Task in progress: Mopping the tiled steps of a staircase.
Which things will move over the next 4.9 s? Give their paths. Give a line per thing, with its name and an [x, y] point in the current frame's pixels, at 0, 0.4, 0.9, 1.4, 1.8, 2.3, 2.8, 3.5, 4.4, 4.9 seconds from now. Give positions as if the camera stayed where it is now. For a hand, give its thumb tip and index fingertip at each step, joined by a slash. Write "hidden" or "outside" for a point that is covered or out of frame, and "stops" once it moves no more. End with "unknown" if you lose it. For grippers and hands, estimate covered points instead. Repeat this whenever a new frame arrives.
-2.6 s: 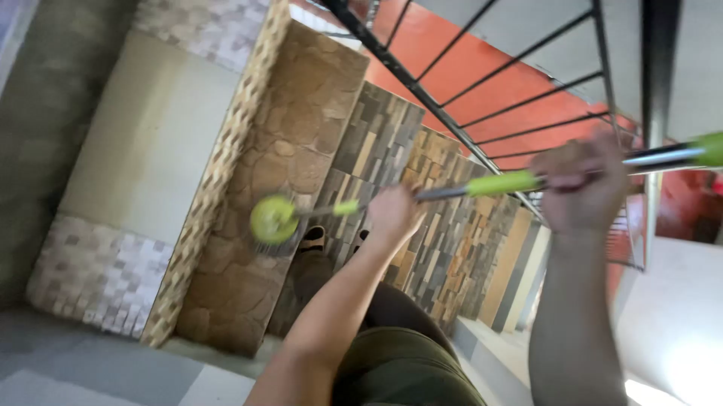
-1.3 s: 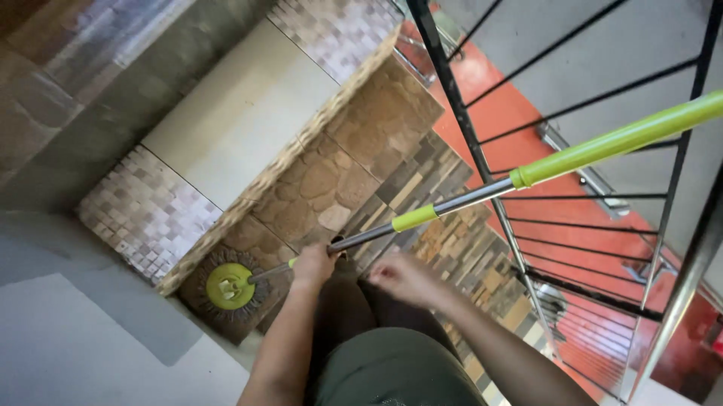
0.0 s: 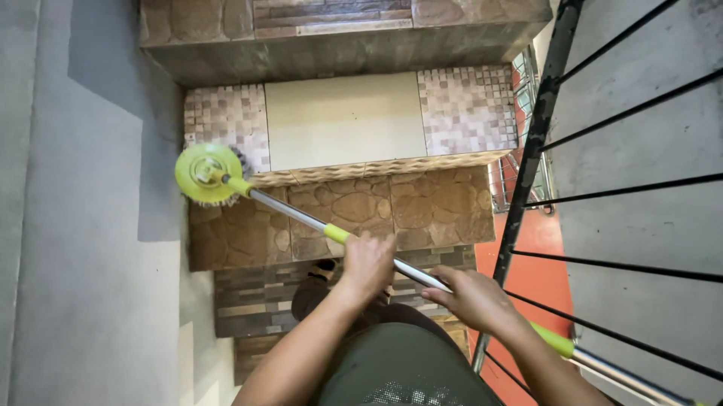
green spin mop with metal handle: [416, 275] [369, 229] [357, 211] [382, 207] [446, 243] [562, 296] [676, 350] [474, 233] [666, 377] [508, 262]
left hand: [384, 255]/[387, 249] [358, 225]/[366, 223] [346, 195]/[354, 197] [366, 200]/[376, 203] [369, 205]/[376, 208] [464, 237]/[473, 237] [586, 258]/[587, 262] [385, 197]/[396, 191] [605, 312]/[609, 300] [436, 245]/[440, 235]
right hand: [429, 295]/[429, 283] [395, 253]/[374, 225] [368, 224]/[355, 200] [398, 218]/[388, 201] [409, 245]/[418, 244] [718, 350]/[666, 364] outside [584, 251]/[563, 281] outside [621, 282]/[594, 309]

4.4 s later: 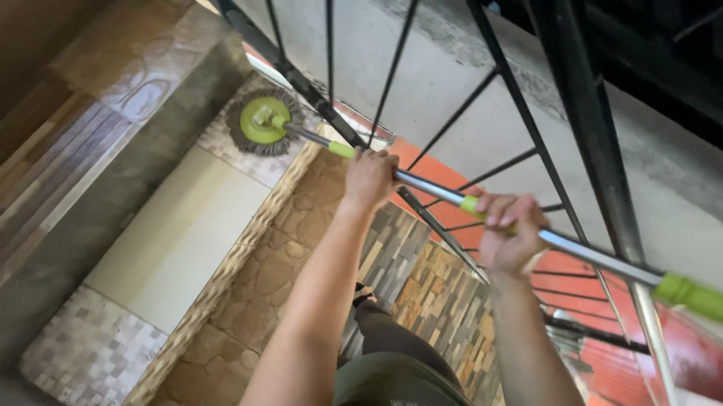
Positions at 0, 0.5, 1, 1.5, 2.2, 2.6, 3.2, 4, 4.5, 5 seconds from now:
green spin mop with metal handle: [450, 196] [263, 254] [285, 254] [423, 217] [244, 273] [164, 335] [30, 353] [238, 189] [314, 143] [183, 233]
left hand: [400, 184]/[392, 174] [237, 285]/[227, 278] [252, 270]/[246, 266] [371, 196]/[372, 196] [218, 288]/[214, 285] [151, 335]/[139, 337] [42, 322]/outside [190, 155]/[180, 158] [266, 109]/[265, 101] [130, 233]/[122, 241]
right hand: [534, 197]/[510, 225] [302, 200]/[315, 235] [330, 202]/[342, 238] [516, 215]/[505, 251] [264, 224]/[281, 259] [173, 320]/[209, 346] [13, 400]/outside [278, 222]/[280, 230] [357, 162]/[354, 180] [241, 207]/[250, 233]

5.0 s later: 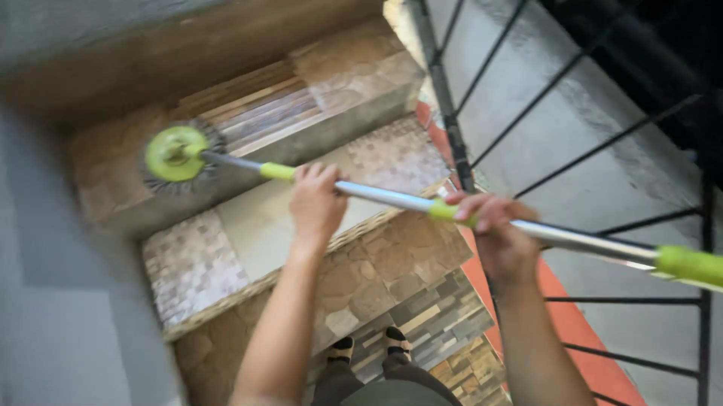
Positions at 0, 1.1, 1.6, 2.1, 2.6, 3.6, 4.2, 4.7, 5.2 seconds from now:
green spin mop with metal handle: [407, 202] [597, 244] [485, 235] [356, 254] [415, 283] outside outside outside [464, 360]
left hand: [348, 181]/[341, 184] [529, 191]/[533, 186] [410, 210]/[408, 203] [312, 245]/[304, 245] [361, 257]/[357, 248] [565, 367]/[571, 367] [574, 400]/[567, 371] [564, 365]/[561, 357] [382, 331]/[391, 324]
right hand: [498, 208]/[482, 230] [706, 305]/[687, 318] [598, 251]/[588, 275] [423, 257]/[427, 277] [495, 310]/[492, 339] outside outside outside [582, 375]/outside

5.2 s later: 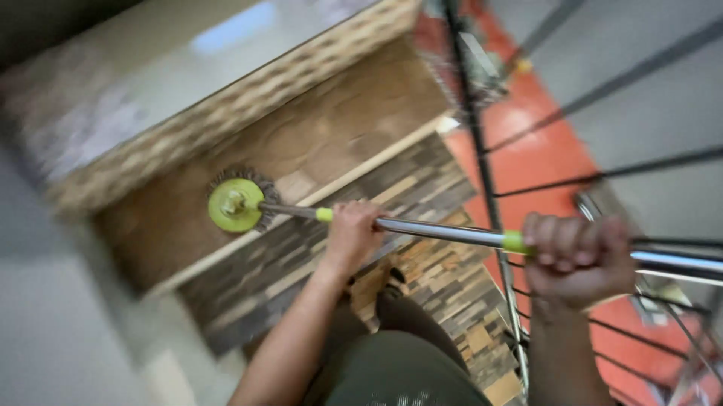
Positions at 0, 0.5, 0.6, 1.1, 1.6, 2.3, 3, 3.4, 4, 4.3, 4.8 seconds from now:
green spin mop with metal handle: [469, 236] [349, 236] [391, 231] [593, 241] [457, 219] [403, 235] [640, 248] [393, 251] [361, 255] [554, 270] [565, 235]
left hand: [376, 224]/[386, 215] [291, 233]/[283, 238] [333, 232]/[323, 226] [510, 192]/[508, 186] [375, 202]/[375, 197] [346, 214]/[339, 221] [535, 192]/[530, 196] [326, 233]/[323, 237] [302, 248]/[301, 242] [460, 222]/[462, 216] [470, 187]/[475, 186]
right hand: [613, 223]/[592, 263] [426, 209]/[424, 241] [491, 216]/[479, 244] outside/[722, 322] [593, 221]/[571, 260] [503, 232]/[495, 264] outside [500, 246]/[491, 278] [441, 248]/[435, 287] outside/[699, 360] outside/[690, 312]

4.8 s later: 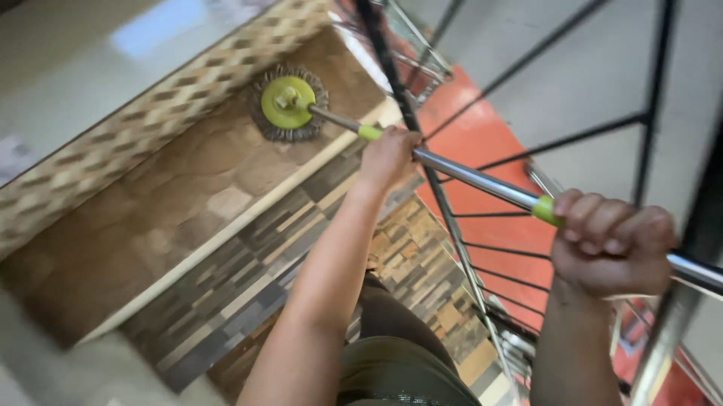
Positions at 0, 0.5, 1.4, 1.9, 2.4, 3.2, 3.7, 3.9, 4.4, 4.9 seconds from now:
green spin mop with metal handle: [503, 191] [202, 245] [550, 212] [451, 203] [185, 305] [229, 300] [457, 223] [440, 223] [196, 303] [288, 257]
left hand: [411, 154]/[416, 153] [168, 248]/[157, 242] [463, 161]/[457, 162] [360, 198]/[354, 192] [143, 286]/[153, 297] [236, 305]/[222, 292] [407, 217]/[406, 219] [392, 221]/[391, 222] [191, 314]/[191, 299] [274, 279]/[276, 262]
right hand: [666, 222]/[621, 250] [218, 250]/[252, 266] outside/[694, 289] [589, 198]/[584, 223] [217, 349]/[202, 343] [218, 283]/[245, 313] [579, 226]/[544, 247] [550, 205]/[526, 231] [202, 280]/[213, 312] [309, 217]/[315, 249]

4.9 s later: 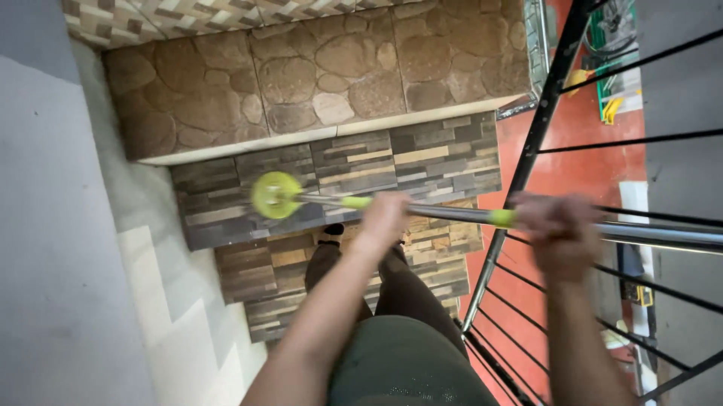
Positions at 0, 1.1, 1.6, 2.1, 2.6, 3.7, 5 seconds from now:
green spin mop with metal handle: [465, 214] [567, 297] [666, 365] [505, 234] [387, 183] [722, 278] [507, 288]
left hand: [402, 221]/[412, 209] [488, 264]/[492, 262] [594, 299]/[594, 300] [443, 230]/[445, 218] [340, 194]/[346, 183] [638, 240]/[643, 244] [454, 253]/[456, 256]
right hand: [580, 198]/[562, 229] [710, 343]/[689, 363] outside [635, 239]/[608, 258] [445, 147]/[435, 165] outside [605, 317]/[585, 331]

